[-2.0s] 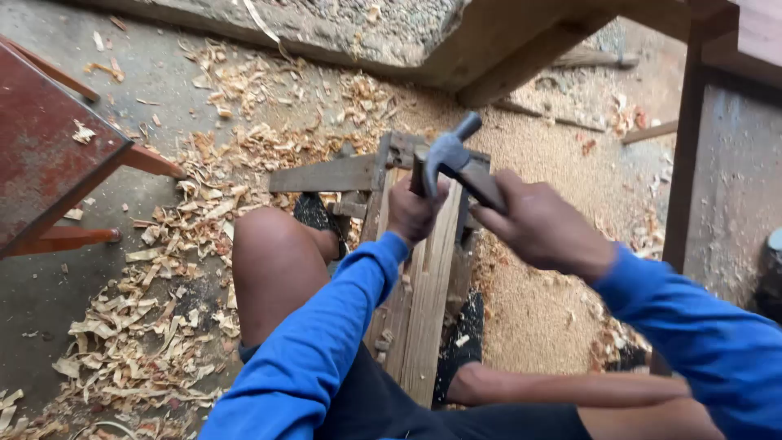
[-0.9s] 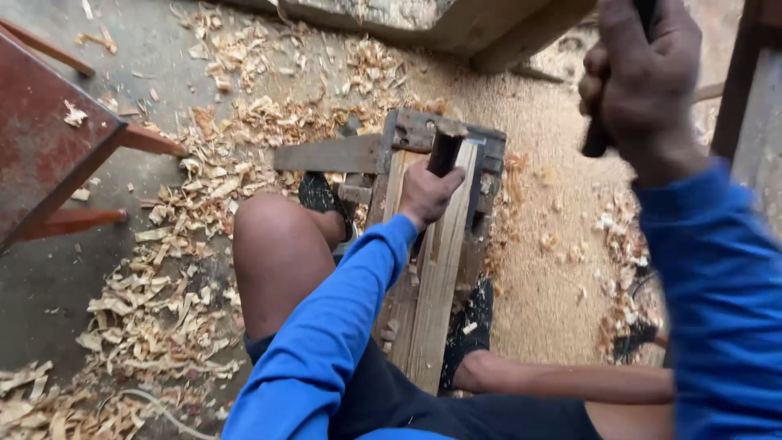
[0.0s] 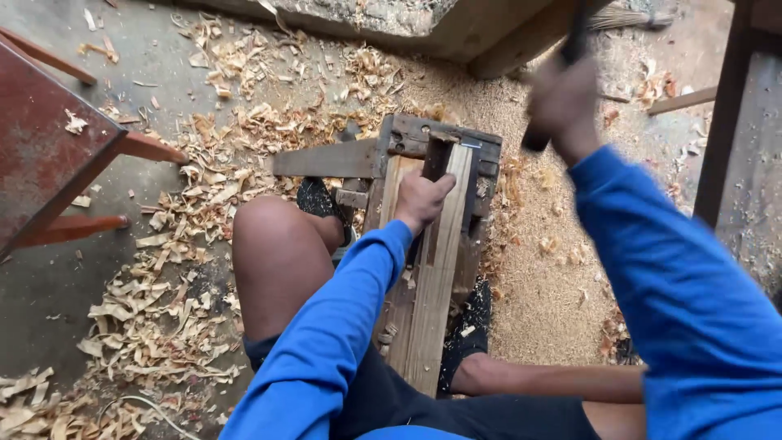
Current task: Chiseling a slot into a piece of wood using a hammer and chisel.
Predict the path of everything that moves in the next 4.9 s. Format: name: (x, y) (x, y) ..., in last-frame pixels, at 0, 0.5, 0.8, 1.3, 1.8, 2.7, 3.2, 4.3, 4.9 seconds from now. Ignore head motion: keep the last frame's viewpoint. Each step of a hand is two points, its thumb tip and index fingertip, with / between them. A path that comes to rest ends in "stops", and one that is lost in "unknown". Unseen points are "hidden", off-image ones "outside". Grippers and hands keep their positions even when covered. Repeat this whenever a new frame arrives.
claw hammer with black handle: (572, 51) (677, 308) (667, 347) (669, 353) (672, 355) (631, 358) (622, 337) outside (590, 15)
wooden-handled chisel: (428, 189) (423, 254) (404, 247) (388, 268) (395, 216) (469, 195) (454, 176) (447, 166) (440, 154)
left hand: (452, 177)/(442, 188) (455, 288)/(456, 257) (423, 256)/(419, 244) (401, 283)/(407, 274) (436, 204)/(424, 171) (495, 208)/(484, 170) (499, 180)/(478, 181) (487, 150)/(472, 147) (474, 137)/(457, 149)
right hand: (530, 69)/(537, 86) (626, 333)/(639, 327) (632, 359)/(634, 351) (637, 376)/(629, 365) (642, 370)/(630, 363) (600, 374)/(600, 363) (592, 351)/(592, 347) outside (588, 41)/(595, 49)

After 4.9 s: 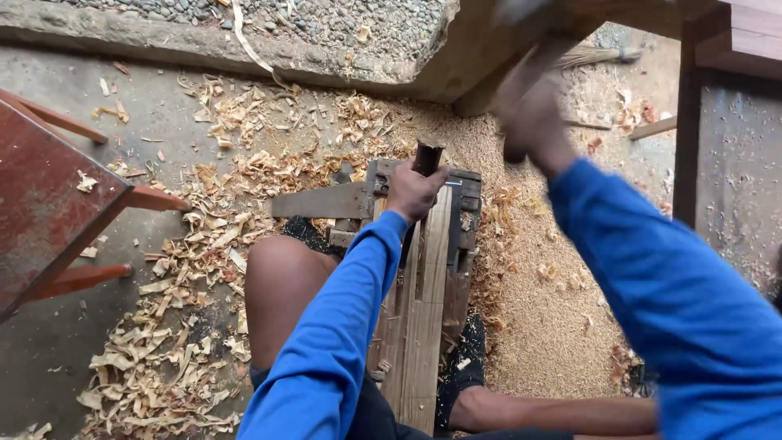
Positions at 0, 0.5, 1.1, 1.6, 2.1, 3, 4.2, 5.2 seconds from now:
claw hammer with black handle: (535, 64) (470, 158) (478, 169) (603, 90) (501, 107) (664, 370) hidden (502, 400)
wooden-handled chisel: (419, 187) (421, 178) (418, 209) (421, 196) (423, 198) (368, 287) outside (410, 395)
left hand: (448, 170)/(435, 182) (452, 167)/(441, 175) (444, 202)/(435, 209) (454, 177)/(441, 184) (448, 183)/(435, 191) (395, 297)/(400, 284) outside (414, 435)/(425, 417)
right hand: (536, 85)/(544, 91) (466, 173)/(474, 180) (479, 197)/(476, 184) (571, 116)/(583, 113) (488, 135)/(501, 114) (625, 386)/(626, 357) unknown

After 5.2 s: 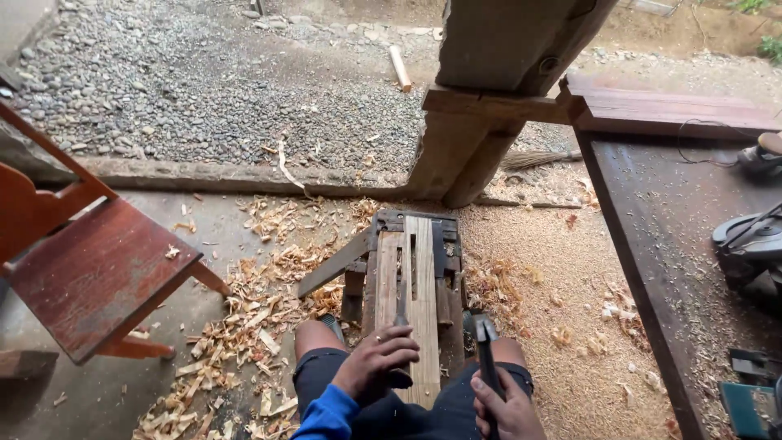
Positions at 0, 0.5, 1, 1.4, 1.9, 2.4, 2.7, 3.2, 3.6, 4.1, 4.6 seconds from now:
claw hammer with black handle: (487, 370) (472, 386) (472, 405) (484, 428) (446, 439) (430, 406) (423, 390) (429, 394) (429, 418) (440, 413) (430, 431)
wooden-handled chisel: (400, 336) (402, 327) (392, 376) (402, 328) (402, 338) (403, 335) (402, 324) (405, 325) (405, 328) (393, 303) (397, 340)
left hand: (406, 374)/(412, 352) (415, 366)/(417, 354) (383, 409)/(389, 409) (421, 352)/(414, 346) (410, 367)/(413, 361) (410, 362)/(415, 354) (412, 350)/(414, 347) (412, 346)/(416, 343) (409, 354)/(415, 349) (405, 297)/(412, 288) (403, 352)/(410, 344)
right hand: (475, 382)/(475, 380) (459, 394)/(461, 394) (458, 413)/(463, 400) (458, 429)/(463, 409) (444, 431)/(448, 418) (434, 410)/(437, 392) (432, 393)/(438, 380) (432, 394)/(440, 381) (434, 407)/(438, 393) (437, 395)/(446, 380) (443, 435)/(443, 431)

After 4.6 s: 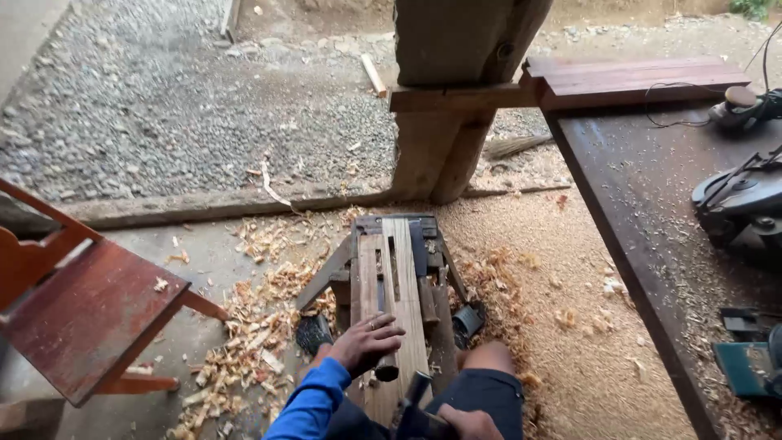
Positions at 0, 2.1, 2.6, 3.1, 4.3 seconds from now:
claw hammer with black handle: (430, 423) hidden hidden (444, 399) (450, 364)
wooden-handled chisel: (384, 336) (378, 311) (380, 314) (378, 319) (353, 251)
left hand: (391, 347)/(397, 338) (385, 323)/(387, 318) (386, 323)/(390, 317) (385, 326)/(389, 319) (374, 247)/(372, 235)

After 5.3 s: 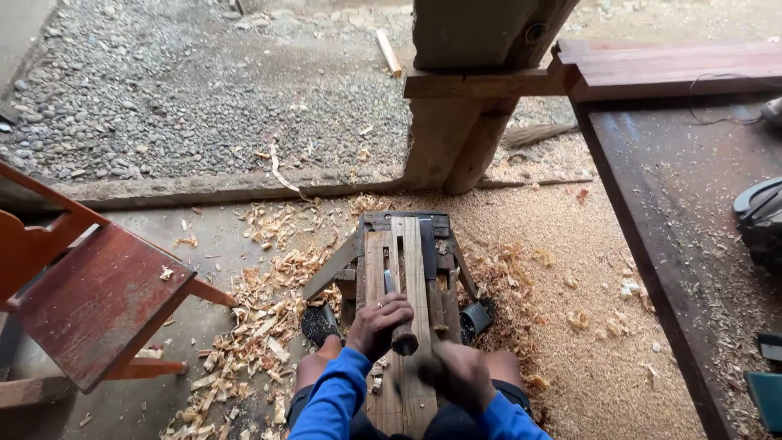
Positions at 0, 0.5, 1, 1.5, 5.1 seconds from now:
claw hammer with black handle: (436, 375) (427, 363) (416, 380) (424, 380) hidden
wooden-handled chisel: (397, 318) (392, 307) (391, 313) (389, 310) (404, 264)
left hand: (404, 325)/(408, 317) (396, 319)/(403, 314) (394, 320)/(400, 315) (391, 305)/(399, 295) (436, 271)/(427, 273)
right hand: (426, 372)/(437, 362) (428, 409)/(431, 405) (425, 385)/(424, 377) (424, 380)/(434, 366) unknown

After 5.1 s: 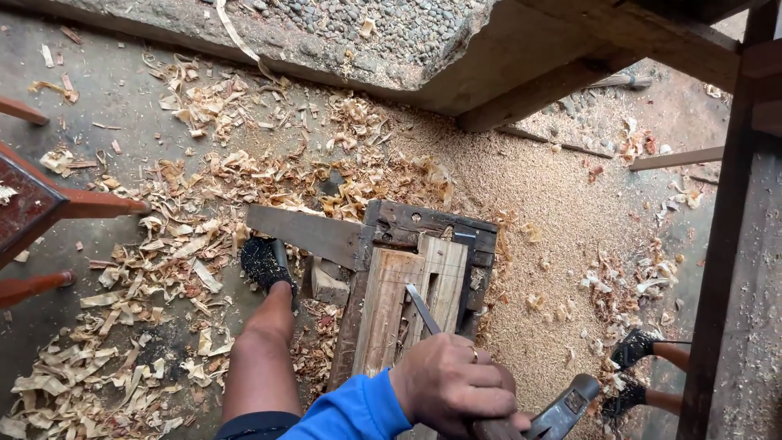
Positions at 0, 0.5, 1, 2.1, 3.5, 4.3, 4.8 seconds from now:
claw hammer with black handle: hidden hidden (519, 400) outside outside outside outside
wooden-handled chisel: (452, 361) (459, 358) (468, 343) outside (408, 394) (420, 384) (423, 379)
left hand: (517, 429)/(493, 407) (491, 420)/(497, 395) (485, 359)/(481, 340) outside/(542, 432) (448, 399)/(435, 381) (457, 393)/(440, 381) (456, 387)/(434, 383)

